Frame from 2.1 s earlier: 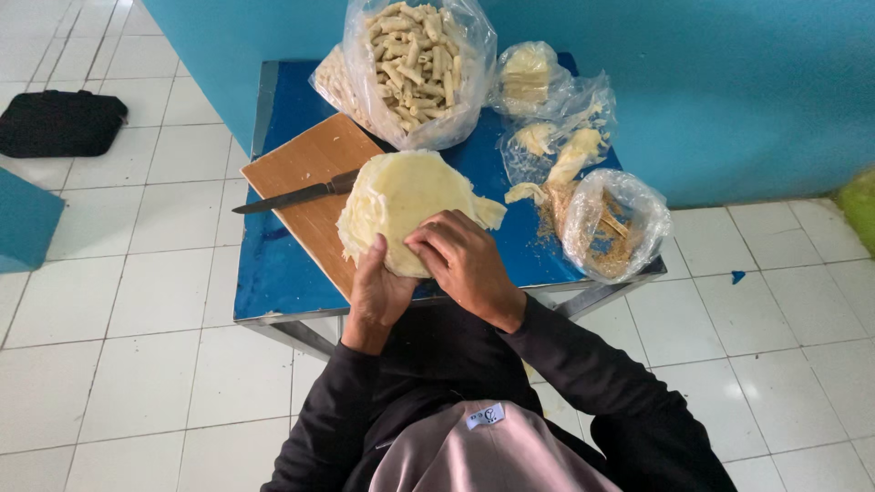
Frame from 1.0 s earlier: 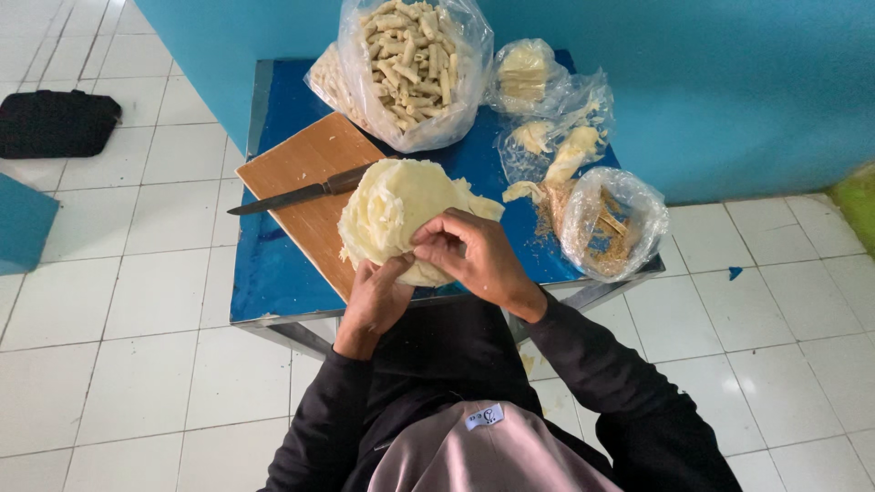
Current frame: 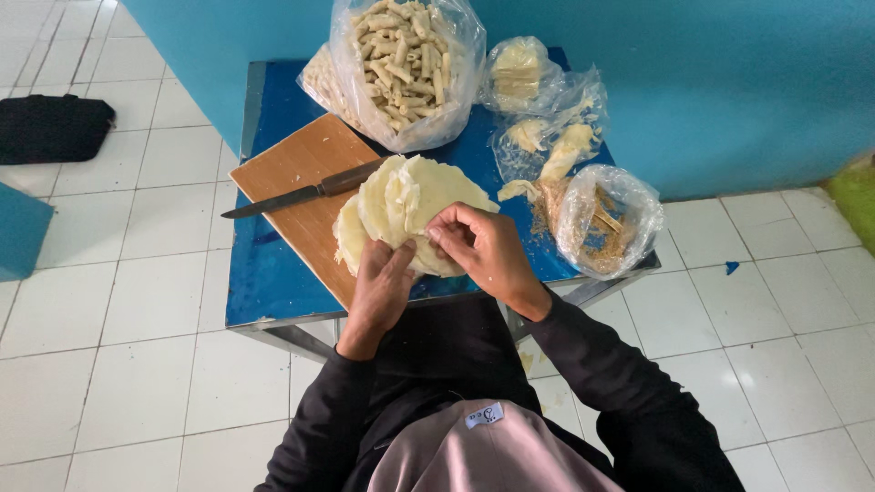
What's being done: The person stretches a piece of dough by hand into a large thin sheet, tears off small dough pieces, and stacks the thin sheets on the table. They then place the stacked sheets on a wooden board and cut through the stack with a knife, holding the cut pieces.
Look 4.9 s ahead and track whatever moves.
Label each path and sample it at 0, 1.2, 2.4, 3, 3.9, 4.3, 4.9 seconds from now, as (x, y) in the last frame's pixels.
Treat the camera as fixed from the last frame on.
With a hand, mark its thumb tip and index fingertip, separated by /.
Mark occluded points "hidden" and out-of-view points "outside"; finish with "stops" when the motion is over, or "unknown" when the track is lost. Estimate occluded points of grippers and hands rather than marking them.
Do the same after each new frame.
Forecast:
stack of thin dough sheets: (410, 209) (424, 219) (338, 233) (191, 262) (269, 222) (336, 201) (382, 223)
thin round dough sheet: hidden hidden (459, 233) (391, 227) (395, 234) (395, 251) (395, 251)
left hand: (414, 239)/(423, 217) (444, 232)/(423, 201) (291, 232)/(299, 209) (140, 285)/(148, 247) (201, 249)/(230, 204) (292, 219)/(316, 185) (380, 224)/(377, 194)
right hand: (434, 232)/(435, 233) (449, 222)/(452, 211) (509, 230)/(487, 220) (395, 255)/(373, 237) (364, 286)/(342, 245) (381, 227)/(388, 189) (456, 178)/(428, 187)

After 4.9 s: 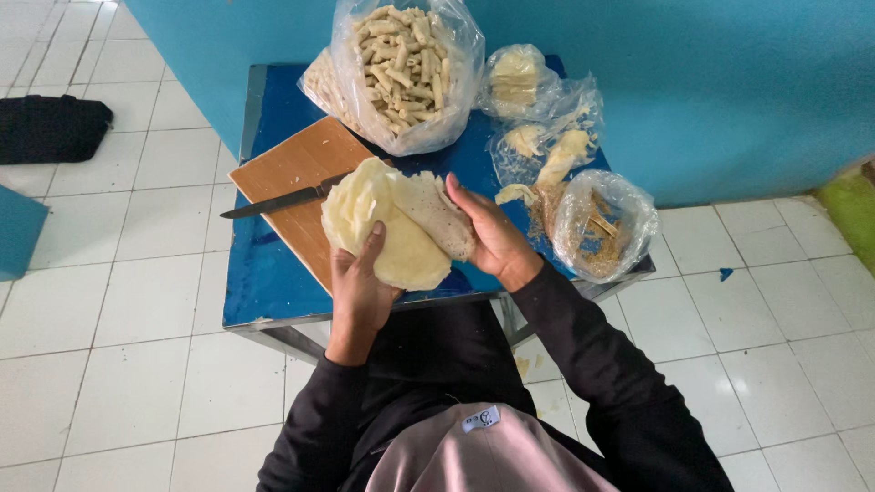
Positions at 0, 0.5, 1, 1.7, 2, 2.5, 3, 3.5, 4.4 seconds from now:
stack of thin dough sheets: (380, 225) (384, 245) (261, 264) (253, 244) (300, 225) (357, 191) (383, 202) (397, 195) (304, 207)
thin round dough sheet: (437, 215) (458, 248) (491, 217) (387, 230) (394, 234) (390, 235) (385, 237) (376, 241) (376, 241)
left hand: (379, 226)/(376, 197) (378, 237)/(376, 206) (217, 266)/(220, 233) (179, 263)/(212, 220) (232, 243)/(261, 200) (350, 217)/(373, 191) (396, 222)/(395, 195) (401, 211)/(394, 184) (268, 212)/(268, 177)
right hand: (454, 182)/(426, 191) (471, 232)/(449, 223) (520, 200)/(498, 193) (385, 287)/(365, 259) (384, 258)/(365, 220) (376, 240)/(382, 211) (416, 213)/(417, 215) (423, 209)/(427, 191) (510, 187)/(487, 180)

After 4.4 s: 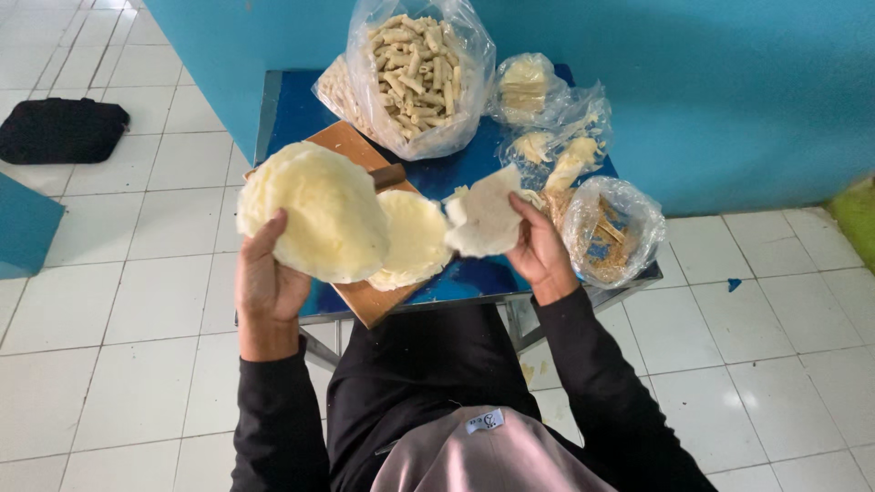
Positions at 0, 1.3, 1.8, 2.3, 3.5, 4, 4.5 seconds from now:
stack of thin dough sheets: (314, 209) (294, 200) (328, 191) (373, 187) (365, 203) (269, 205) (236, 215)
thin round dough sheet: (484, 213) (403, 241) (410, 254) (410, 254) (410, 254) (410, 254) hidden
thin round dough sheet: hidden hidden hidden hidden (450, 225) (458, 153) (396, 232)
left hand: (279, 213)/(281, 179) (255, 215)/(257, 179) (272, 208)/(302, 171) (368, 215)/(368, 183) (350, 214)/(352, 175) (235, 222)/(236, 189) (204, 236)/(198, 203)
right hand: (517, 193)/(495, 186) (361, 277)/(352, 245) (417, 197)/(408, 172) (400, 213)/(404, 207) (478, 195)/(454, 191) (498, 131)/(485, 124) (404, 273)/(379, 258)

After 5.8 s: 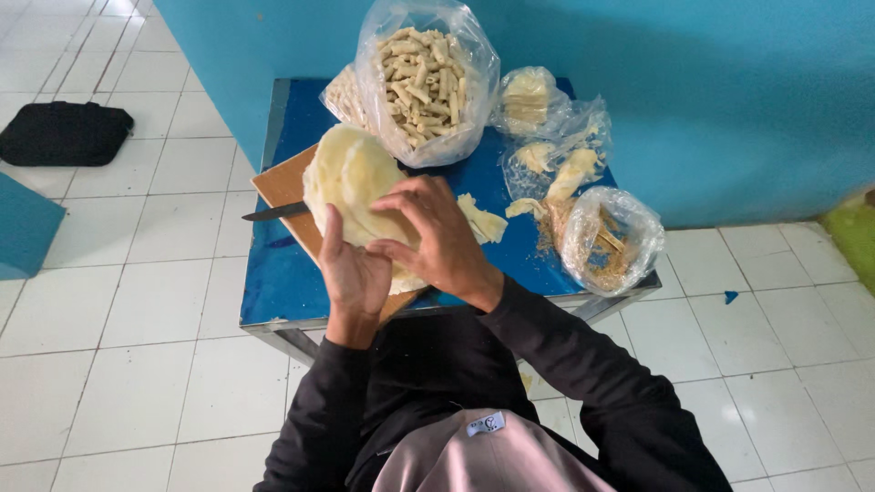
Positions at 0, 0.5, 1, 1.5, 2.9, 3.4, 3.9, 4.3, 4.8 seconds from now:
stack of thin dough sheets: (355, 184) (379, 195) (391, 204) (387, 203) (357, 202) (396, 198) (404, 200) stops
thin round dough sheet: hidden hidden hidden (444, 217) (574, 166) (497, 209) stops
left hand: (326, 206)/(351, 177) (395, 226)/(380, 193) (402, 236)/(390, 204) (384, 219)/(375, 190) (338, 208)/(340, 185) (378, 214)/(391, 191) (417, 237)/(417, 208) (423, 231)/(411, 203) (424, 221)/(415, 197)
right hand: (386, 237)/(391, 206) (413, 222)/(409, 218) (416, 220)/(414, 220) (470, 209)/(455, 209) (597, 158)/(594, 152) (419, 235)/(432, 219) (428, 230)/(436, 222) (442, 232)/(447, 231) (477, 211)/(462, 211)

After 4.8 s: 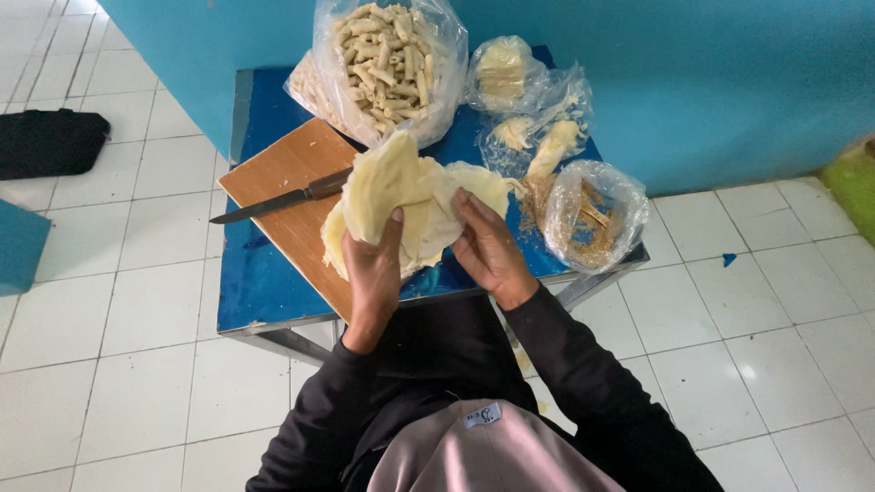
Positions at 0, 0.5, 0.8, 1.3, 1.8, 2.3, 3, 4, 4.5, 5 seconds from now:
stack of thin dough sheets: (383, 191) (341, 184) (346, 189) (249, 212) (173, 225) (179, 223) (262, 192) (273, 191) (213, 216) (219, 216)
thin round dough sheet: (435, 216) (439, 222) (434, 244) (466, 248) (375, 229) (380, 234) (380, 237) (382, 237) hidden hidden
thin round dough sheet: hidden hidden hidden hidden hidden hidden hidden (428, 164) (378, 233) (378, 234)
left hand: (402, 210)/(392, 184) (343, 196)/(334, 168) (345, 198)/(341, 171) (219, 211)/(216, 181) (141, 236)/(123, 204) (157, 234)/(141, 202) (248, 203)/(237, 174) (238, 209)/(245, 174) (174, 236)/(174, 200) (183, 235)/(184, 200)
right hand: (458, 194)/(443, 195) (484, 212)/(473, 203) (477, 224)/(455, 219) (524, 231)/(499, 226) (394, 241)/(372, 224) (400, 282)/(379, 261) (358, 259)/(345, 218) (449, 150)/(427, 139) (387, 268)/(363, 253) (399, 277)/(376, 258)

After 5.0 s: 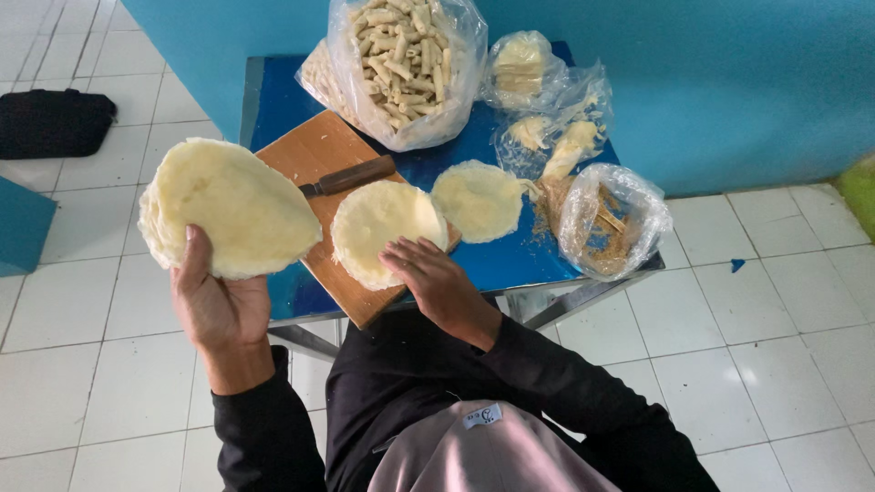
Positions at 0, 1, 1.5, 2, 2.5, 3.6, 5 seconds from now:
stack of thin dough sheets: (227, 208) (392, 175) (406, 204) (439, 213) (399, 235) (222, 239) (394, 195)
thin round dough sheet: (387, 231) (361, 235) (361, 235) (361, 235) hidden hidden hidden
thin round dough sheet: hidden hidden (445, 209) (464, 231) (470, 250) (389, 231) (351, 234)
left hand: (190, 227)/(192, 191) (368, 201)/(399, 175) (394, 219)/(402, 195) (438, 220)/(454, 209) (385, 215)/(405, 202) (166, 257)/(173, 216) (398, 219)/(402, 189)
right hand: (407, 275)/(384, 255) (401, 205)/(407, 196) (473, 201)/(464, 202) (478, 215)/(466, 202) (501, 243)/(477, 233) (401, 266)/(375, 247) (417, 219)/(414, 220)

